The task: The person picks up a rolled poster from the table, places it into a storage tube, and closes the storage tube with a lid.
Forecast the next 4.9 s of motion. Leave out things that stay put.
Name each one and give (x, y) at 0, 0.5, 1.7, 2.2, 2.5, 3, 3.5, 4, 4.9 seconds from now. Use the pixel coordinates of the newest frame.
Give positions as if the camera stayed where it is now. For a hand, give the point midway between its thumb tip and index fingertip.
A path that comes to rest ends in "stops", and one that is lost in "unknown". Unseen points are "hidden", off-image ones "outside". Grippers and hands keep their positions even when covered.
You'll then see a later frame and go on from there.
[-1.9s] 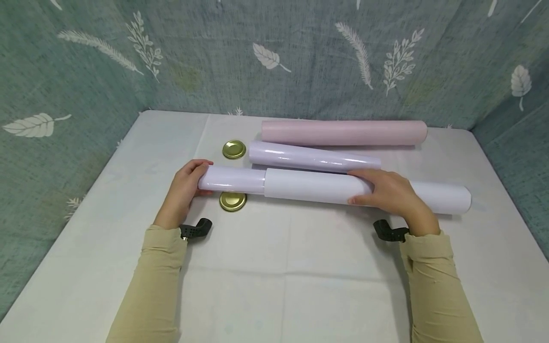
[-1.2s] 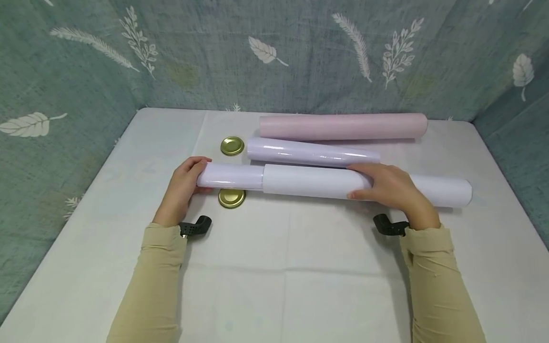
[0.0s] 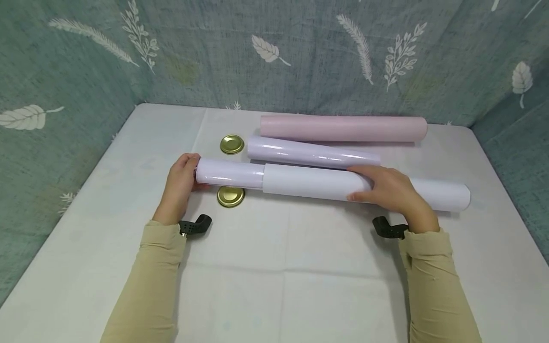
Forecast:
glossy lavender rolled poster: (230, 173) (231, 174) (232, 174) (233, 173) (234, 173) (237, 174) (238, 174) stops
left hand: (191, 159) (193, 158) (195, 159) (198, 158) (200, 158) (202, 161) (207, 162) (208, 162) (212, 162)

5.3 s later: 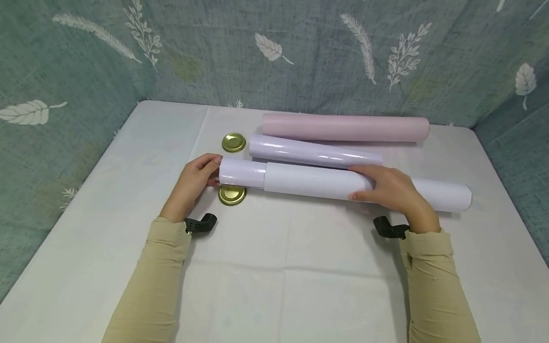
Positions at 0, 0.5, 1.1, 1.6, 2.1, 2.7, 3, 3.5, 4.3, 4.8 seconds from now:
left hand: (212, 159) (213, 159) (215, 160) (215, 159) (216, 160) (219, 161) (221, 161) (222, 164) (226, 165) (230, 165)

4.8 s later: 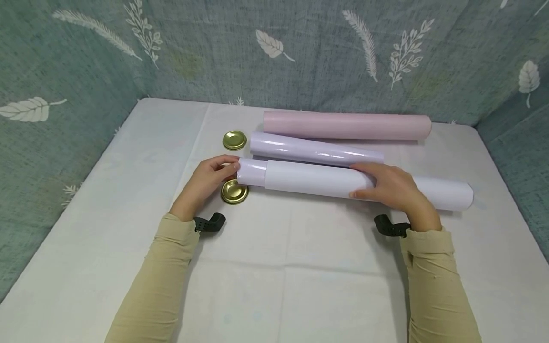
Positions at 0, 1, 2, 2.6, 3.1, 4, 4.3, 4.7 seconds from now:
glossy lavender rolled poster: (252, 171) (256, 172) (258, 172) (260, 173) (260, 174) (263, 173) (265, 174) hidden
left hand: (230, 163) (237, 170) (243, 170) (245, 171) (245, 175) (250, 179) stops

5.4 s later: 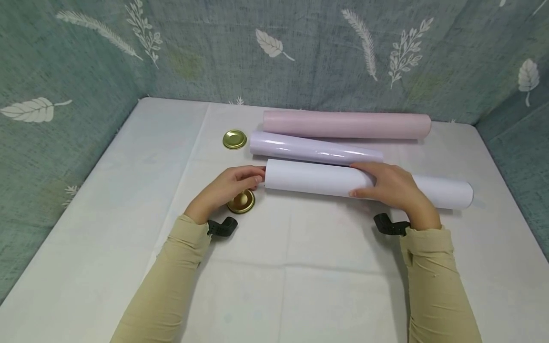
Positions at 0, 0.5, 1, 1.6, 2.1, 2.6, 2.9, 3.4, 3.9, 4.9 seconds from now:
gold metal lid: (241, 200) (241, 200) (241, 200) (241, 200) (241, 200) (241, 200) (245, 200) (245, 192) (244, 183) (238, 173)
left hand: (253, 177) (255, 178) (256, 179) (253, 174) (248, 174) (250, 186) (251, 194) (245, 195) (242, 187) (237, 174)

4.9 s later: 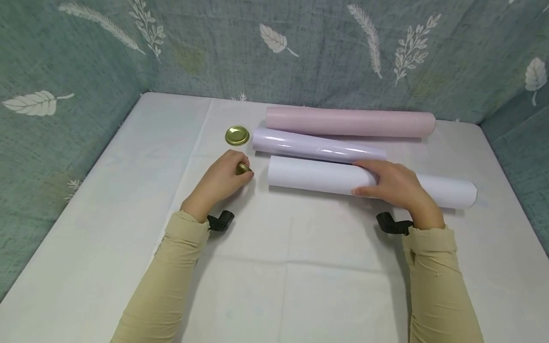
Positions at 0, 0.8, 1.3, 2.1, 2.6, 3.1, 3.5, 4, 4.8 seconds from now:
gold metal lid: (243, 170) (247, 169) (246, 172) (244, 167) (253, 167) (261, 174) stops
left hand: (240, 171) (239, 174) (239, 182) (240, 165) (249, 164) (252, 167) stops

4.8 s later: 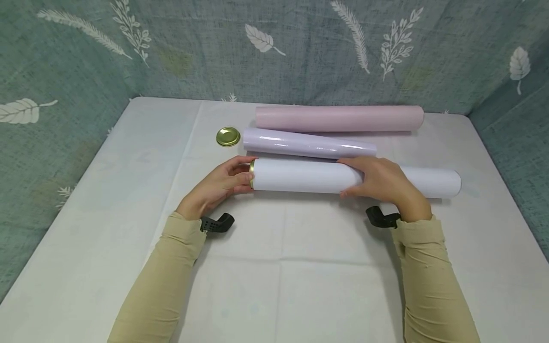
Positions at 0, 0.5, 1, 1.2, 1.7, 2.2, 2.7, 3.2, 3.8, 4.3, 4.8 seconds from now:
left hand: (245, 168) (247, 171) (245, 173) (245, 173) (246, 172) (246, 172) (247, 170) (246, 169) (239, 160) (215, 125) (224, 128)
right hand: (329, 178) (329, 178) (330, 178) (329, 177) (329, 177) (329, 177) (326, 179) (324, 178) (329, 171) (332, 164) (331, 164)

